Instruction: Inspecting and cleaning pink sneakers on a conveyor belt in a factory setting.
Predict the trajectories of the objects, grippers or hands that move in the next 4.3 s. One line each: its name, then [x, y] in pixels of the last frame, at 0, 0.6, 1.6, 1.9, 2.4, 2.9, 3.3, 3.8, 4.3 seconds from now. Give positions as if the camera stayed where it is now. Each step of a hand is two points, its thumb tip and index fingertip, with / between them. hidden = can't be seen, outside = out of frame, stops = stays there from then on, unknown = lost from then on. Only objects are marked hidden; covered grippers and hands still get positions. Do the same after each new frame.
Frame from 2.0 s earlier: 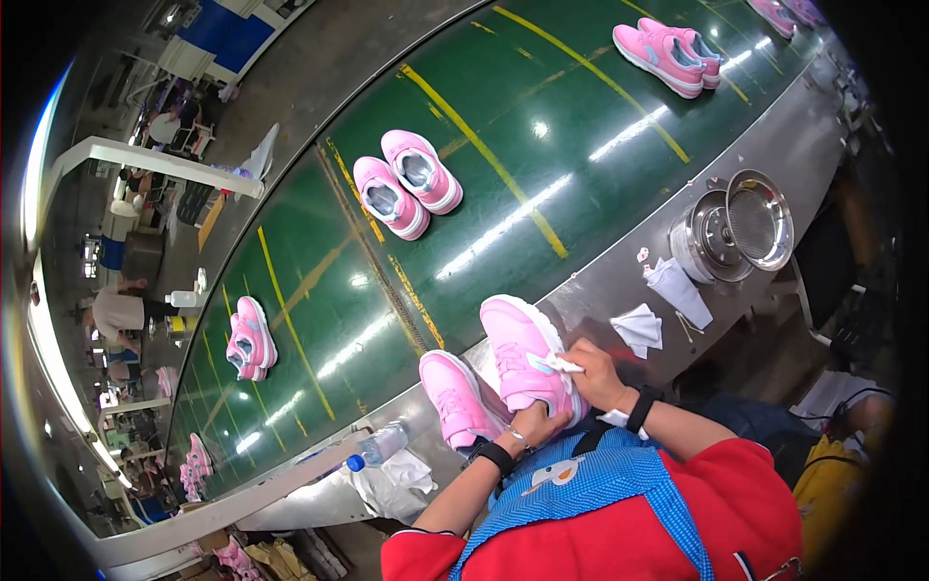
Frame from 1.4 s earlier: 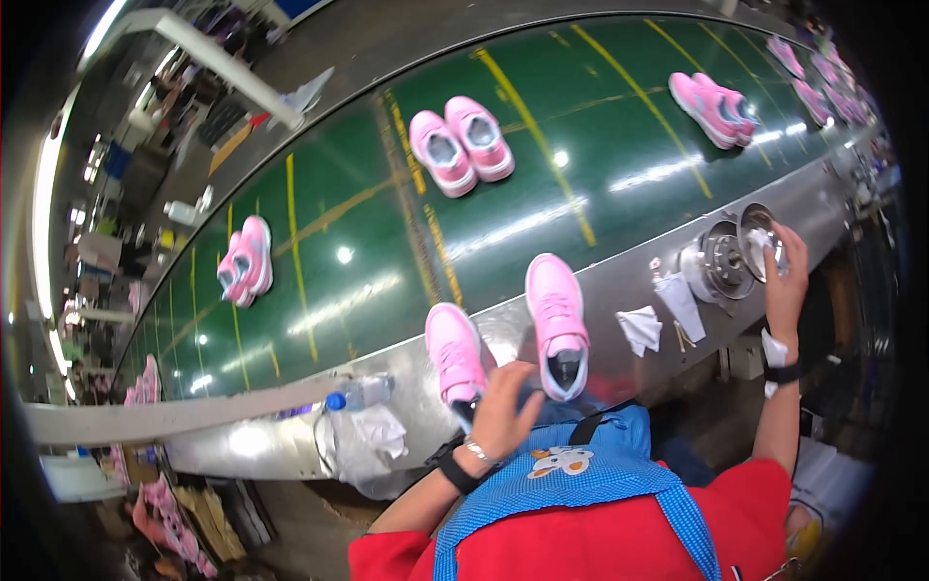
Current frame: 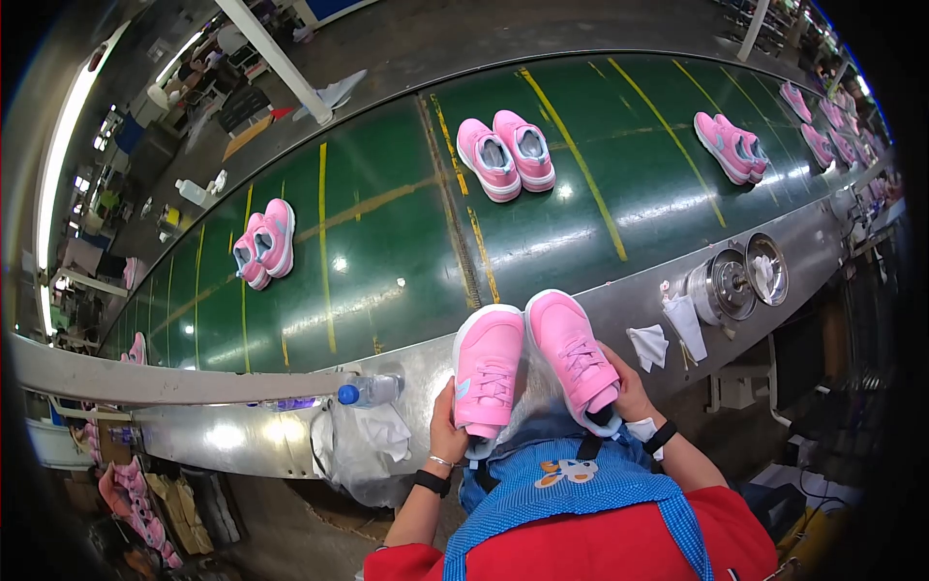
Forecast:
pink sneaker: [486, 370] [485, 368] [491, 392] [459, 423] [485, 440] [484, 449] stops
pink sneaker: [573, 357] [567, 351] [558, 351] stops
small white cleaning cloth: [764, 272] [764, 272] [764, 272] [755, 275] [737, 243] [464, 381] [466, 383] [468, 378] [456, 437]
left hand: [474, 412]/[453, 378] [480, 416]/[434, 378] [477, 406]/[465, 382] [434, 422]/[447, 417] [471, 450]/[474, 430] [466, 448]/[466, 422] unknown
right hand: [594, 382]/[594, 346] [589, 388]/[600, 345] [595, 379]/[618, 336] [764, 282]/[767, 265] [742, 251]/[737, 243] [466, 388]/[462, 385] [472, 388]/[468, 385] [478, 386]/[470, 381] [471, 430]/[462, 429]

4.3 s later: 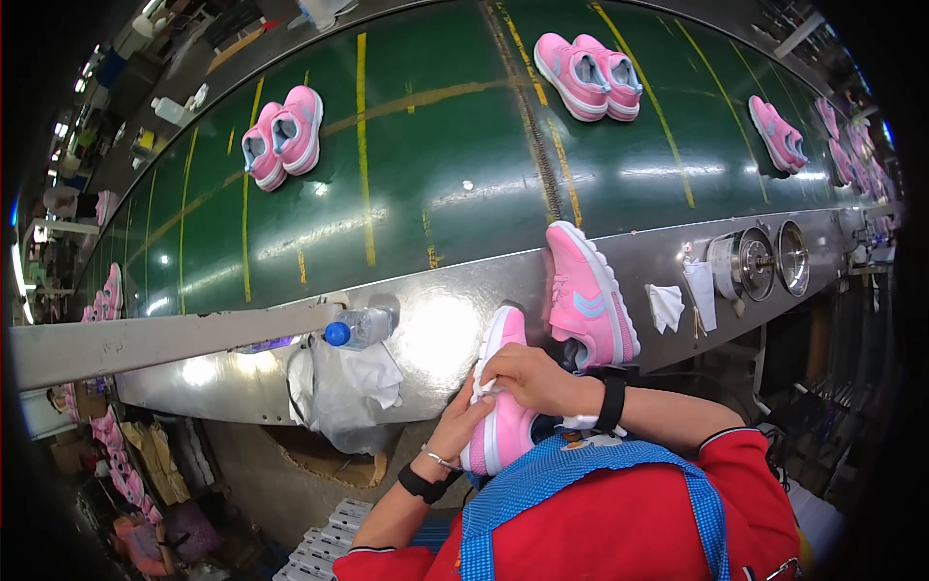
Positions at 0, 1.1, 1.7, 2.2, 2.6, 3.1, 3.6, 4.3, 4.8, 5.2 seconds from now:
pink sneaker: [501, 399] [500, 305] [521, 307] [640, 290] [726, 97] [708, 118] [670, 53] [604, 11] stops
pink sneaker: [586, 298] [575, 289] [588, 295] [672, 281] [750, 106] [730, 120] [693, 52] [638, 15] stops
pink sneaker: [570, 77] [570, 77] [570, 77] [570, 77] [570, 77] [588, 66] [537, 91] [396, 279] [451, 283] [451, 278]
pink sneaker: [610, 78] [610, 78] [610, 78] [610, 78] [610, 78] [629, 73] [590, 108] [451, 288] [515, 279] [517, 264]
small white cleaning cloth: [483, 385] [782, 248] stops
left hand: [493, 401]/[482, 371] [486, 353]/[464, 319] [498, 349]/[490, 319] [489, 313]/[491, 304] [539, 238]/[531, 210] [618, 122]/[608, 100] [552, 186]/[550, 163] [442, 402]/[441, 373] [507, 379]/[511, 351] [501, 376]/[500, 339]
right hand: [502, 378]/[493, 376] [570, 351]/[611, 290] [571, 370]/[569, 337] [596, 316]/[607, 288] [726, 153]/[725, 136] [713, 181]/[713, 165] [677, 111]/[673, 92] [555, 53]/[550, 49] [785, 184]/[792, 175] unknown

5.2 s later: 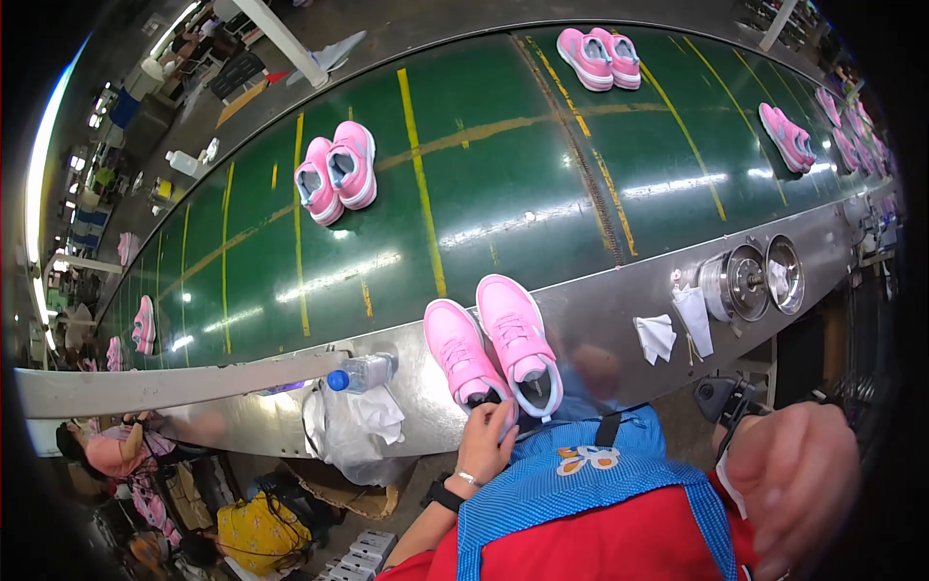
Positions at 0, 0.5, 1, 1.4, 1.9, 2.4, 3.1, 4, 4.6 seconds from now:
pink sneaker: [463, 359] [462, 370] [479, 370] [481, 370] [472, 378] [461, 385] [459, 394] [447, 391] [433, 378]
pink sneaker: [518, 343] [521, 344] [549, 350] [550, 348] [553, 349] [560, 351] [554, 357] [540, 358] [507, 355]
left hand: [515, 429]/[511, 400] [464, 413]/[462, 398] [474, 407]/[480, 390] [478, 401]/[481, 384] [460, 395]/[467, 377] [448, 411]/[449, 394] [446, 413]/[449, 395] [433, 421]/[429, 397] [439, 426]/[401, 395]
right hand: outside/[777, 576] [545, 368]/[537, 339] [577, 375]/[560, 358] [571, 363]/[554, 360] [577, 356]/[562, 347] [587, 359]/[572, 331] [586, 365]/[569, 345] [573, 375]/[560, 339] [542, 393]/[549, 338]

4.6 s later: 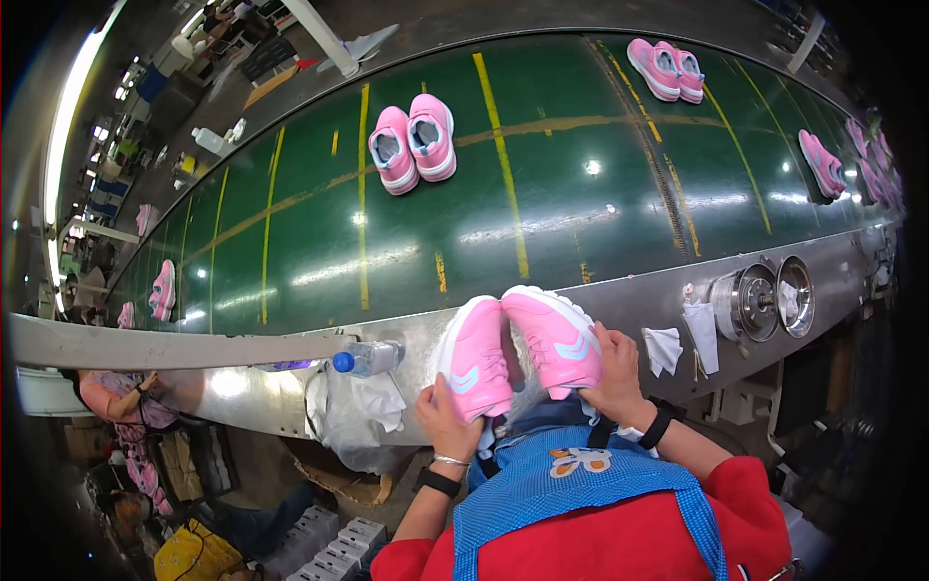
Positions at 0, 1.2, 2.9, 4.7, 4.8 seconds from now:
pink sneaker: [473, 362] [459, 378] [433, 354] [423, 349] [421, 350]
pink sneaker: [556, 341] [545, 353] [531, 325] [476, 344] [469, 344]
left hand: [474, 412]/[440, 376] [425, 375]/[446, 374] [399, 346]/[423, 341] [427, 392]/[431, 373] [426, 395]/[431, 377]
right hand: [582, 384]/[596, 329] [572, 332]/[555, 339] [562, 308]/[537, 312] [504, 363]/[515, 339] [498, 365]/[512, 339]

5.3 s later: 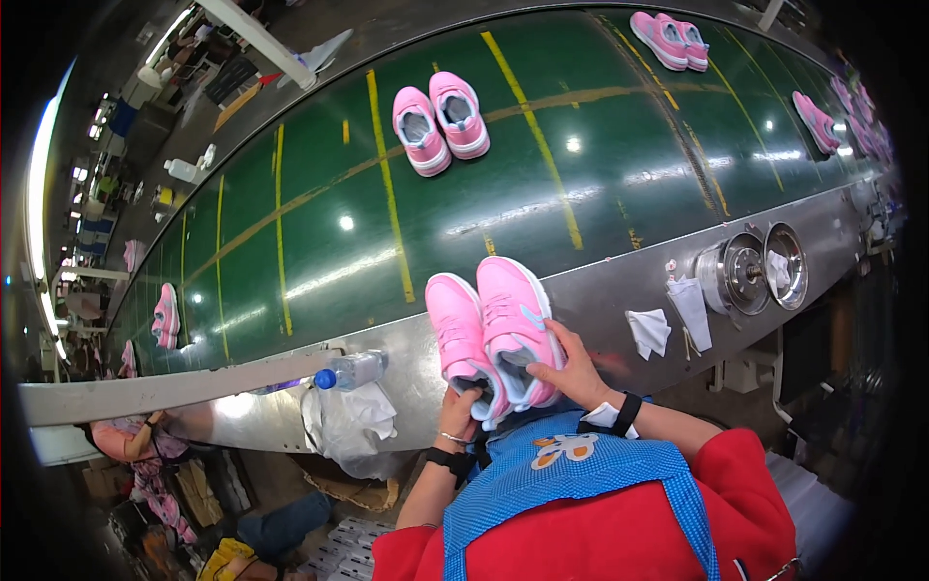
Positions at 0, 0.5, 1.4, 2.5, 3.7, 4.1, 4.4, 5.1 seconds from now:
pink sneaker: [462, 343] [467, 351] [446, 329] [480, 323] [580, 75] [542, 51] [550, 46] [550, 46]
pink sneaker: [518, 330] [536, 327] [529, 316] [533, 302] [629, 76] [578, 43] [589, 45] [589, 45]
pink sneaker: [420, 131] [420, 131] [420, 131] [420, 131] [420, 131] [444, 100] [436, 123] [405, 339]
pink sneaker: [459, 115] [459, 115] [459, 115] [459, 115] [459, 115] [486, 93] [480, 116] [474, 332]
left hand: [479, 391]/[478, 370] [466, 394]/[476, 378] [467, 382]/[407, 349] [515, 369]/[468, 345] [477, 198]/[466, 161] [496, 157]/[488, 130] [486, 173]/[479, 157] [415, 380]/[391, 364]
right hand: [537, 364]/[549, 322] [574, 352]/[559, 330] [563, 350]/[560, 310] [554, 393]/[541, 379] [607, 126]/[619, 106] [574, 91]/[572, 67] [529, 86]/[547, 59] [491, 367]/[505, 321]

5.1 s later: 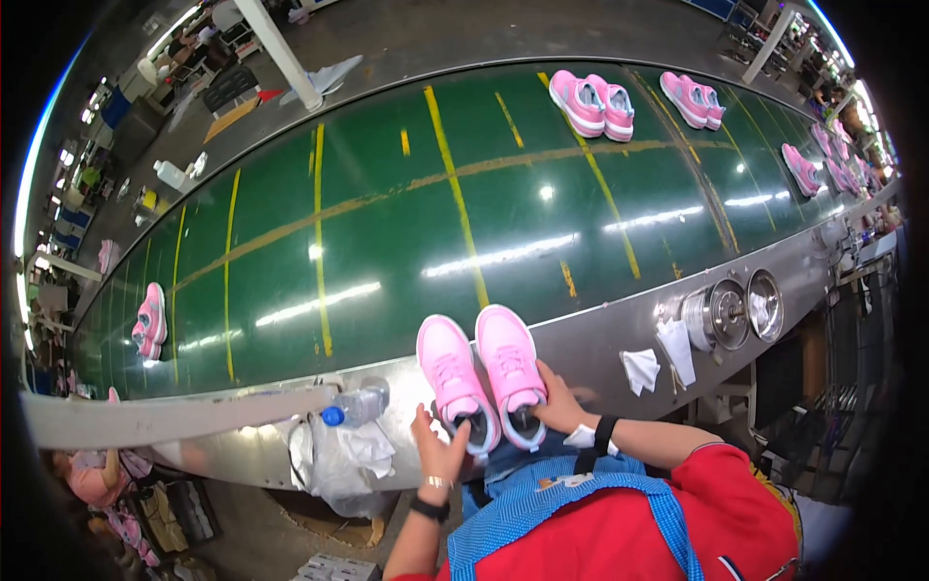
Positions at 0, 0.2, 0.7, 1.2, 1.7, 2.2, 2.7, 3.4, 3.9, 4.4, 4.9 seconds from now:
pink sneaker: [454, 382] [461, 377] [475, 394] [475, 405] [460, 392] [438, 401] [471, 404] stops
pink sneaker: [511, 373] [521, 371] [549, 374] [553, 381] [523, 393] [501, 390] [543, 384] [532, 387] [532, 390] [529, 391] [545, 389]
small white cleaning cloth: [758, 309] [758, 309] [758, 309] [758, 309] [758, 309] [742, 304] [757, 295] [530, 340] [531, 337] [533, 364] [773, 300]
left hand: [460, 424]/[431, 408] [456, 421]/[452, 400] [468, 437]/[472, 417] [467, 435]/[468, 414] [468, 413]/[469, 406] [414, 433]/[417, 438] [560, 407]/[540, 364] [566, 402]/[516, 371] [564, 403]/[517, 374] [560, 406]/[515, 375] [571, 407]/[520, 374]
right hand: [529, 407]/[540, 362] [541, 396]/[536, 368] [570, 404]/[557, 397] [561, 401]/[553, 390] [559, 413]/[548, 401] [743, 309]/[745, 303] [756, 297]/[758, 292] [535, 343]/[534, 338] [538, 342]/[534, 338] [542, 371]/[536, 362] [777, 305]/[779, 297]

